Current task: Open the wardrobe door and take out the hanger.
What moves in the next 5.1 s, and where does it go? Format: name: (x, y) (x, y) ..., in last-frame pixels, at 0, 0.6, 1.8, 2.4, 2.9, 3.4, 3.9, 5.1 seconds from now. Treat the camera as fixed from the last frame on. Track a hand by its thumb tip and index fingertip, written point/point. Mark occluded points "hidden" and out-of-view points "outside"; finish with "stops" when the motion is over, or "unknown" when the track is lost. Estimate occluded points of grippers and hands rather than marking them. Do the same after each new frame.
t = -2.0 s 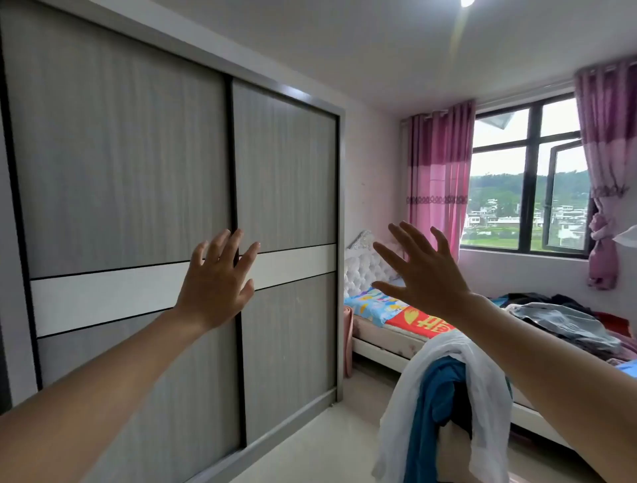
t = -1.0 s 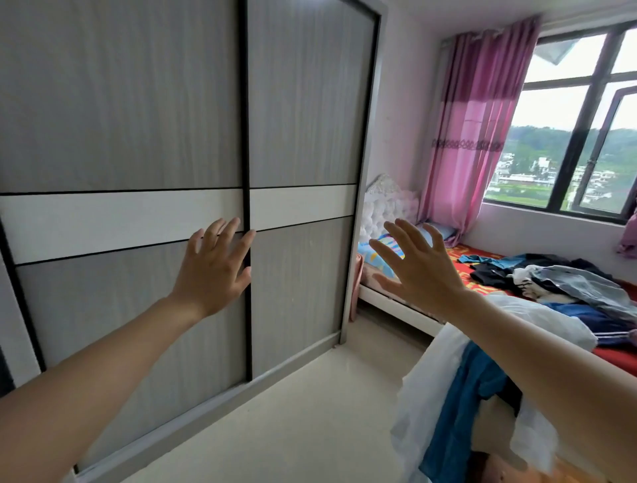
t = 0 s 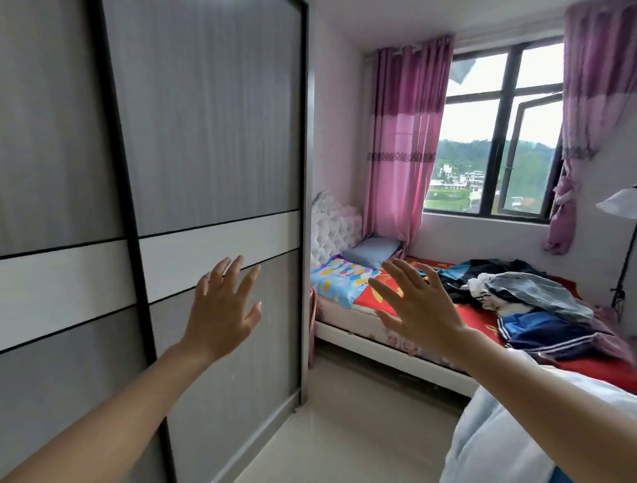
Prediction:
grey sliding wardrobe door with white stripe: (224, 249) (224, 249) (224, 249) (224, 249) (210, 223) (217, 217) (218, 224) (142, 221)
left hand: (258, 302)/(253, 272) (291, 269)/(282, 256) (342, 257)/(334, 252) (288, 248)/(279, 241) (271, 221)/(262, 212) (265, 220)/(258, 207) (254, 223)/(248, 208) (163, 240)/(134, 233)
right hand: (379, 305)/(376, 277) (382, 267)/(381, 250) (387, 251)/(386, 241) (323, 237)/(319, 230) (287, 214)/(286, 202) (282, 209)/(279, 200) (270, 214)/(272, 201) (227, 220)/(223, 206)

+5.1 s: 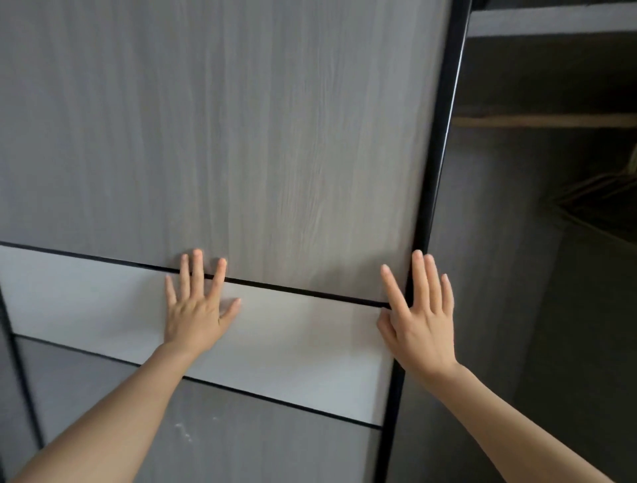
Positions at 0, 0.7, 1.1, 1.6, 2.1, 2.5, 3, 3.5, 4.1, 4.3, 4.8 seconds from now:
grey sliding wardrobe door with white stripe: (219, 249) (97, 259) (50, 243) (80, 221) hidden hidden hidden hidden hidden hidden hidden
pink clothes hanger: (597, 204) (597, 204) (597, 204) (597, 204) (597, 204) (597, 204) (597, 204) (619, 211) (613, 186) (598, 205) (586, 322)
left hand: (241, 291)/(220, 263) (221, 319)/(199, 267) (171, 323)/(168, 267) (252, 295)/(248, 255) (448, 347)/(447, 312) (607, 383)/(589, 355) (562, 341)/(552, 310) (497, 279)/(495, 257) (470, 272)/(470, 260) (466, 290)/(467, 252) (490, 356)/(504, 285)
right hand: (392, 301)/(388, 261) (270, 304)/(252, 264) (219, 287)/(195, 246) (335, 328)/(319, 285) (622, 422)/(606, 352) outside outside outside outside outside outside

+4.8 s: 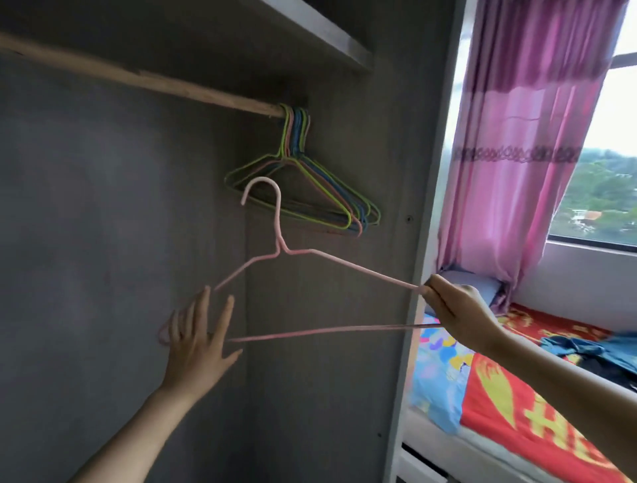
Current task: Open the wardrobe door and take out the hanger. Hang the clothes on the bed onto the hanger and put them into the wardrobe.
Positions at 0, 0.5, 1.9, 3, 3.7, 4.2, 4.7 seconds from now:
pink clothes hanger: (294, 289) (547, 463) outside outside outside outside outside
left hand: (235, 365)/(229, 287) outside/(441, 428) outside outside outside outside outside
right hand: (420, 282)/(433, 294) outside outside outside outside outside outside

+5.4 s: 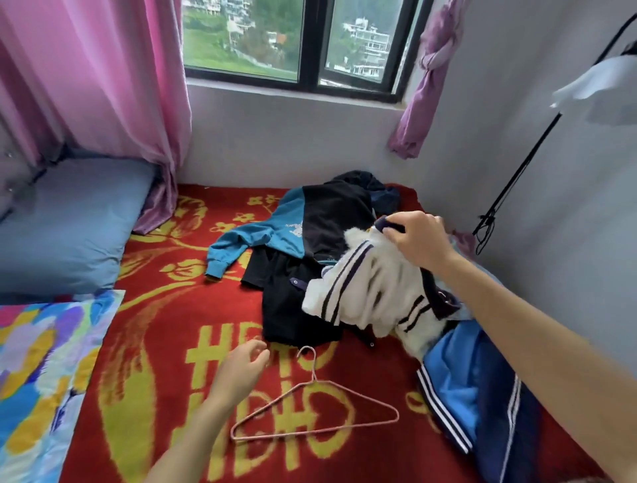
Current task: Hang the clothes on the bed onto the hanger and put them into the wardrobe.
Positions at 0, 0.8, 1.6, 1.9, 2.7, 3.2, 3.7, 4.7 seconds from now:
white jacket with navy collar: (370, 284) (292, 373) (277, 400) (267, 415) (191, 423) (198, 450) (200, 443) (195, 442)
left hand: (266, 347)/(267, 342) (224, 384)/(229, 368) (196, 421)/(199, 428) (173, 468)/(185, 460) (103, 430)/(111, 404) outside outside (88, 480)/(85, 473)
right hand: (384, 222)/(376, 222) (269, 294)/(274, 285) (232, 362)/(250, 328) (221, 370)/(221, 365) (281, 340)/(275, 317) (242, 416)/(251, 431) (253, 433)/(264, 431) (237, 403)/(224, 408)

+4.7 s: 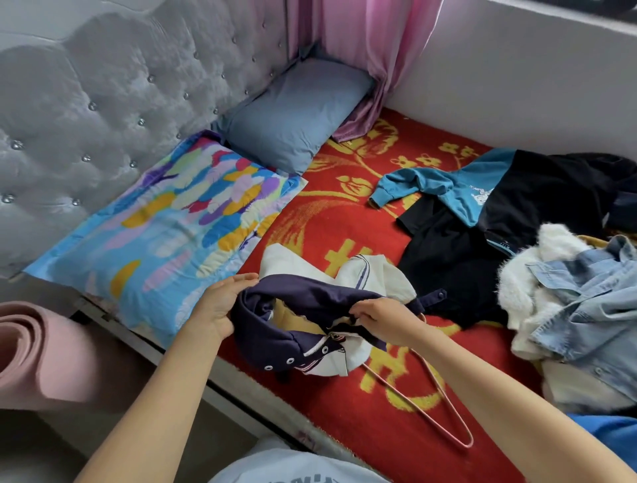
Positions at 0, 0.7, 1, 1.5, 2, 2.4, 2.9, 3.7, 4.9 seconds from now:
pink clothes hanger: (413, 373) (413, 373) (413, 373) (413, 373) (413, 373) (413, 373) (463, 329) (564, 371) (551, 329)
white jacket with navy collar: (314, 314) (295, 297) (325, 299) (324, 255) (352, 320) (362, 315) (369, 311) (361, 325) (329, 329)
left hand: (256, 285)/(257, 279) (219, 205)/(220, 204) (336, 274)/(335, 256) (265, 178)/(269, 165) (293, 326)/(311, 309) (331, 326)/(322, 320) (345, 324)/(341, 319) (322, 352)/(340, 339) (290, 305)/(307, 295)
right hand: (359, 308)/(346, 305) (384, 259)/(375, 250) (419, 213)/(413, 205) (450, 193)/(470, 182) (431, 326)/(431, 325) (447, 378)/(443, 376) (445, 388)/(442, 384) (502, 422)/(490, 416) (471, 267)/(470, 282)

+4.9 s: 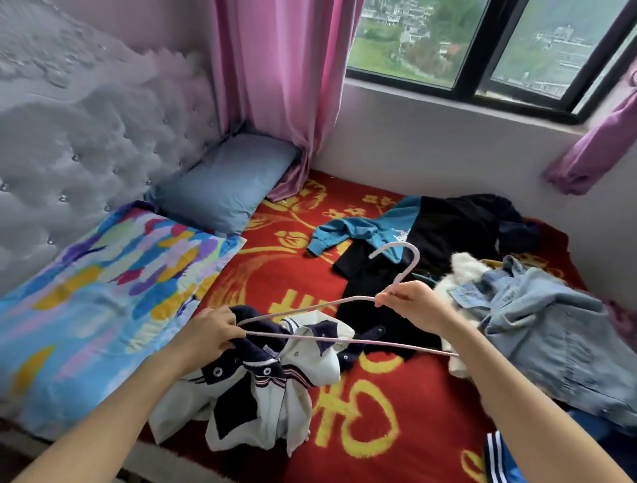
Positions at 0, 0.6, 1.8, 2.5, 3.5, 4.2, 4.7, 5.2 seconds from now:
pink clothes hanger: (368, 319) (314, 300) (330, 260) (303, 253) (229, 152) (224, 219) (235, 203) (258, 211)
white jacket with navy collar: (264, 378) (218, 363) (199, 315) (190, 336) (195, 315) (215, 312) (230, 303) (242, 306)
left hand: (223, 361)/(238, 346) (264, 308)/(271, 267) (209, 187)/(222, 148) (260, 231)/(270, 213) (152, 151)/(139, 129) (150, 216)/(142, 193) (160, 206)/(159, 196) (217, 206)/(215, 187)
right hand: (375, 295)/(376, 308) (320, 263)/(329, 289) (347, 212)/(356, 248) (306, 201)/(311, 226) (306, 270)/(337, 288) (377, 253)/(367, 242) (405, 231)/(393, 225) (413, 236)/(398, 238)

